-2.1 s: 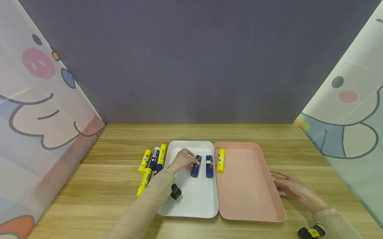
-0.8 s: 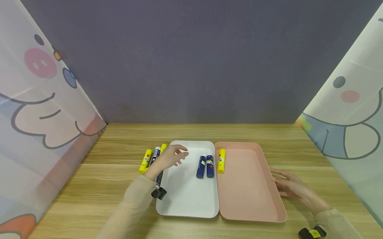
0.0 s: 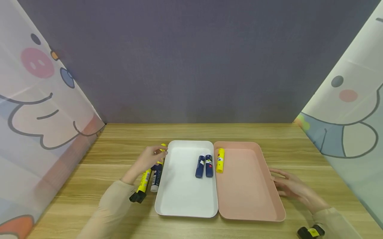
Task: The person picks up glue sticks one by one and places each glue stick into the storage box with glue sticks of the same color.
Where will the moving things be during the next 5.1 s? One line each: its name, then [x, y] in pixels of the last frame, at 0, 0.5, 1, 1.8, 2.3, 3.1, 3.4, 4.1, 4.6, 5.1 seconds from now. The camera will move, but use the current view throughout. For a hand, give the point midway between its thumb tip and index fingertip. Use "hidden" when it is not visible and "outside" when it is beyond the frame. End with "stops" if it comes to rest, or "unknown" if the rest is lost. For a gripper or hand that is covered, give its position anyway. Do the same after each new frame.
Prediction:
left hand: [165, 153] [154, 153] [144, 154] [140, 158] [140, 160] [140, 161] [140, 162] [139, 161] [139, 159] [141, 154]

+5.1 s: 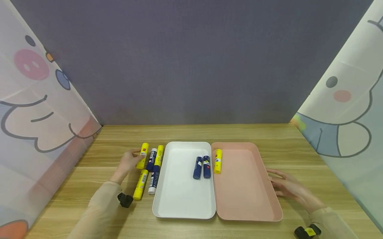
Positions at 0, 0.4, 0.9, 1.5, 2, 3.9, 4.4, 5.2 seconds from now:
yellow glue stick: [142, 156] [146, 154] [154, 150] [168, 148] [182, 147] [223, 161] [227, 168] [230, 175]
left hand: [138, 156] [143, 153] [150, 149] [166, 146] [181, 146] [224, 161] [229, 169] [233, 178]

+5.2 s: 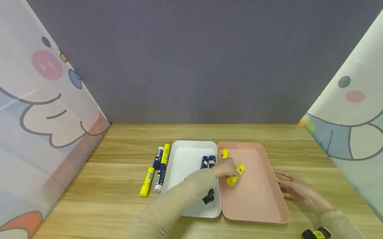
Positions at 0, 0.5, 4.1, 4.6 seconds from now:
yellow glue stick: [236, 175] [235, 178] [268, 203] [268, 203]
left hand: [239, 178] [238, 180] [145, 170] [142, 175]

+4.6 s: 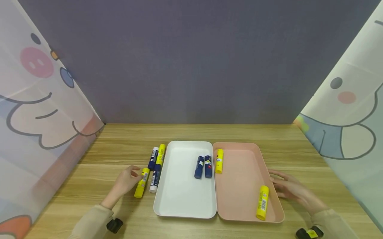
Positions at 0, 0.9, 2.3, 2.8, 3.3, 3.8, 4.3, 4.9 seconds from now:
yellow glue stick: [142, 183] [142, 183] [144, 178] [148, 171] [158, 165] [169, 161] [184, 161] [200, 162]
left hand: [137, 176] [138, 181] [140, 176] [145, 169] [155, 162] [168, 158] [183, 158] [202, 160]

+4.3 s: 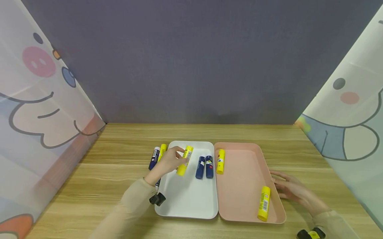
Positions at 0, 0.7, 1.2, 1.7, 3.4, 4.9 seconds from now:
yellow glue stick: [185, 161] [202, 162] [211, 164] [220, 167] [235, 187] [226, 183]
left hand: [185, 158] [203, 160] [214, 162] [223, 165] [238, 189] [235, 179]

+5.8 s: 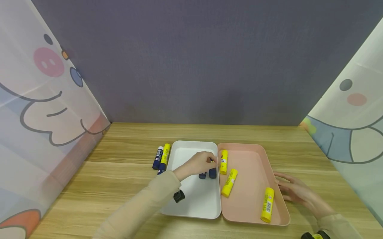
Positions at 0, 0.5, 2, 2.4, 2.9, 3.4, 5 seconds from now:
left hand: [218, 167] [202, 162] [158, 153] [155, 155] [154, 156] [154, 158] [153, 151]

